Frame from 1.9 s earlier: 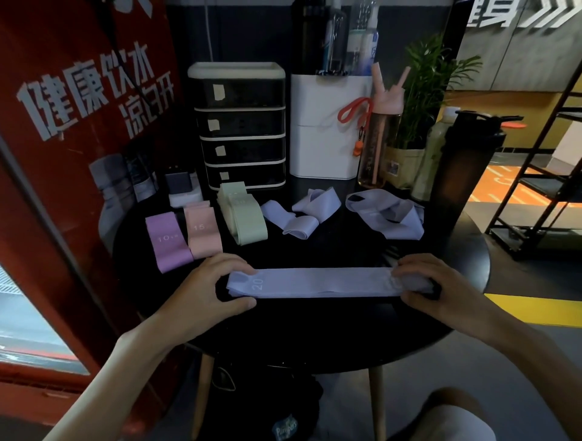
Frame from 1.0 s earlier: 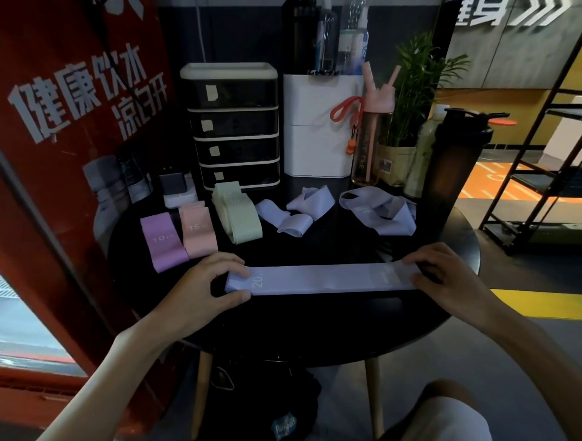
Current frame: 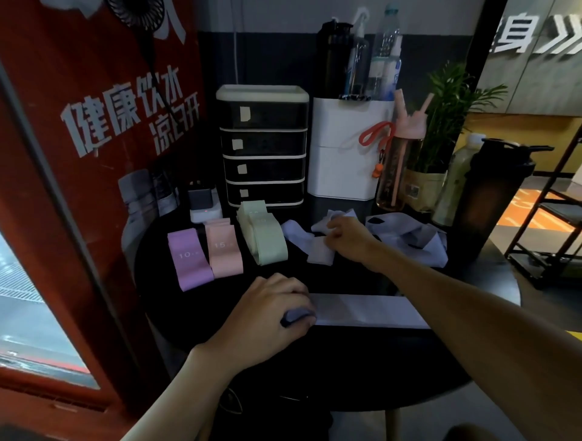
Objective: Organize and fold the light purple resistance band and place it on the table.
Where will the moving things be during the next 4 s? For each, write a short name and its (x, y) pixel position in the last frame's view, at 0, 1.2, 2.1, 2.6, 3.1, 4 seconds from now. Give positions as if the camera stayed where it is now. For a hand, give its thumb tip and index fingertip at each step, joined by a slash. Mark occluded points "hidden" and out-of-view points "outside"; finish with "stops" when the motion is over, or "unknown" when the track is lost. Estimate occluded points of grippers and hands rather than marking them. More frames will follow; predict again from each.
light purple resistance band: (311, 246) (343, 194) (343, 195) (352, 193) (352, 183) (361, 272)
left hand: (318, 316)/(319, 313) (337, 114)/(331, 115) (349, 165)/(352, 161) (354, 97)/(354, 106) (332, 65)/(333, 73) (265, 254)/(277, 249)
right hand: (331, 239)/(327, 244) (366, 110)/(361, 113) (386, 118)/(364, 107) (371, 105)/(379, 101) (341, 162)/(341, 147) (437, 273)/(444, 264)

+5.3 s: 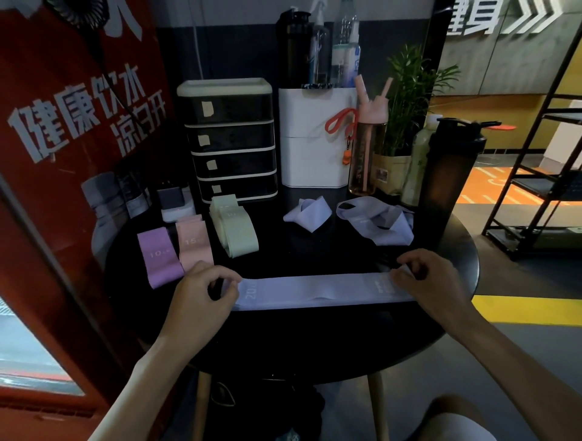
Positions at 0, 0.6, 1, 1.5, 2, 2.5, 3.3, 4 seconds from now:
light purple resistance band: (309, 214) (309, 214) (309, 214) (309, 214) (309, 214) (309, 214) (300, 199) (319, 174)
left hand: (234, 284)/(242, 280) (245, 314)/(252, 289) (242, 314)/(248, 285) (245, 308)/(248, 284) (306, 282)/(310, 279) (302, 275)/(308, 267) (308, 275)/(306, 276) (310, 177)/(304, 160)
right hand: (394, 270)/(397, 266) (387, 281)/(416, 294) (390, 282)/(413, 289) (386, 273)/(400, 263) (362, 267)/(356, 268) (331, 246)/(339, 252) (308, 224)/(307, 225) (344, 150)/(336, 152)

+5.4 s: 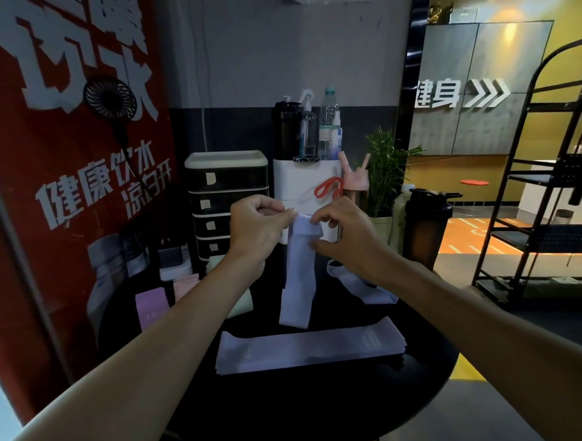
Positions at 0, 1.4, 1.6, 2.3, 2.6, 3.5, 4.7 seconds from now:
light purple resistance band: (300, 270) (301, 260) (313, 256) (321, 261) (308, 304) (309, 346) (305, 350)
left hand: (295, 210)/(284, 209) (305, 222)/(311, 228) (319, 244)/(316, 243) (263, 282)/(267, 278) (241, 300)/(240, 291) (237, 333)/(238, 330) (245, 371)/(247, 339)
right hand: (311, 242)/(311, 223) (325, 208)/(316, 199) (336, 191)/(330, 187) (395, 210)/(390, 202) (391, 273)/(394, 267) (386, 321)/(387, 320) (376, 336)/(369, 331)

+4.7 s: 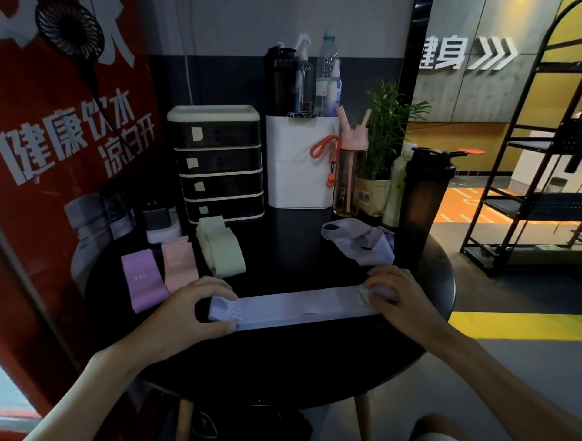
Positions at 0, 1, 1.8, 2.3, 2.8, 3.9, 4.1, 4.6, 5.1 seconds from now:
light purple resistance band: (366, 248) (366, 248) (366, 248) (356, 245) (355, 243) (306, 189) (296, 190) (308, 196) (308, 238)
left hand: (237, 329)/(240, 298) (283, 288)/(284, 287) (316, 304)/(319, 304) (317, 306)/(319, 305) (317, 305)/(319, 303) (299, 170)/(300, 185) (301, 171)/(305, 173) (295, 221)/(290, 240) (254, 255)/(256, 249)
right hand: (370, 296)/(364, 292) (370, 294)/(364, 293) (349, 246)/(343, 239) (353, 254)/(347, 240) (346, 254)/(339, 234) (319, 145)/(318, 126) (315, 130)/(324, 145) (359, 128)/(360, 143) (386, 187)/(386, 195)

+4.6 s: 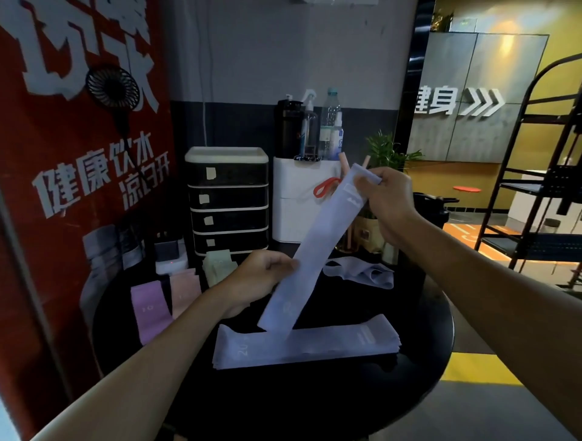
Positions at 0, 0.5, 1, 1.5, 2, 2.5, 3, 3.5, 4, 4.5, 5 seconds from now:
light purple resistance band: (317, 247) (315, 280) (305, 328) (306, 340) stops
light purple resistance band: (360, 271) (360, 271) (360, 271) (360, 271) (360, 271) (360, 271) (360, 271) (360, 271) (360, 271) (348, 271) (350, 271)
left hand: (300, 260)/(296, 278) (261, 292)/(262, 285) (238, 309)/(229, 305) (237, 326)/(231, 321) (257, 352)/(255, 330) (261, 355)/(259, 337) (259, 357)/(258, 339) (300, 318)/(297, 315) (333, 341)/(334, 340) stops
right hand: (360, 179)/(360, 191) (384, 231)/(385, 239) (378, 305)/(379, 297) (377, 318)/(377, 310) (367, 329)/(363, 314) (359, 349)/(356, 330) (356, 351)/(356, 328) (362, 331)/(357, 327) (365, 291)/(359, 291) (358, 273)/(354, 285) (359, 277)/(348, 277)

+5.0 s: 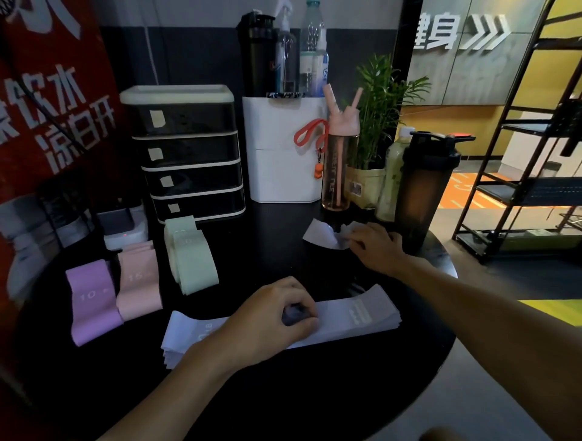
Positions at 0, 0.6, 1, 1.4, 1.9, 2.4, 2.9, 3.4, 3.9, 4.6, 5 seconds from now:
light purple resistance band: (337, 236) (343, 226) (328, 210) (253, 212) (262, 223) (260, 219) (259, 201) (287, 222) (279, 302) (281, 333) (282, 333)
left hand: (320, 319)/(319, 318) (316, 318)/(320, 321) (302, 233)/(312, 224) (269, 164)/(273, 143) (234, 147)/(252, 152) (245, 152)/(237, 144) (263, 179)/(272, 175) (261, 246)/(266, 244) (195, 300)/(189, 292) (194, 319)/(194, 311) (196, 321)/(197, 314)
right hand: (350, 240)/(337, 240) (358, 206)/(347, 200) (345, 168)/(333, 156) (302, 179)/(284, 150) (280, 182)/(270, 160) (278, 132)/(264, 122) (297, 86)/(285, 70) (370, 130)/(366, 115) (386, 253)/(386, 255) (380, 296)/(380, 302) (382, 295)/(378, 297)

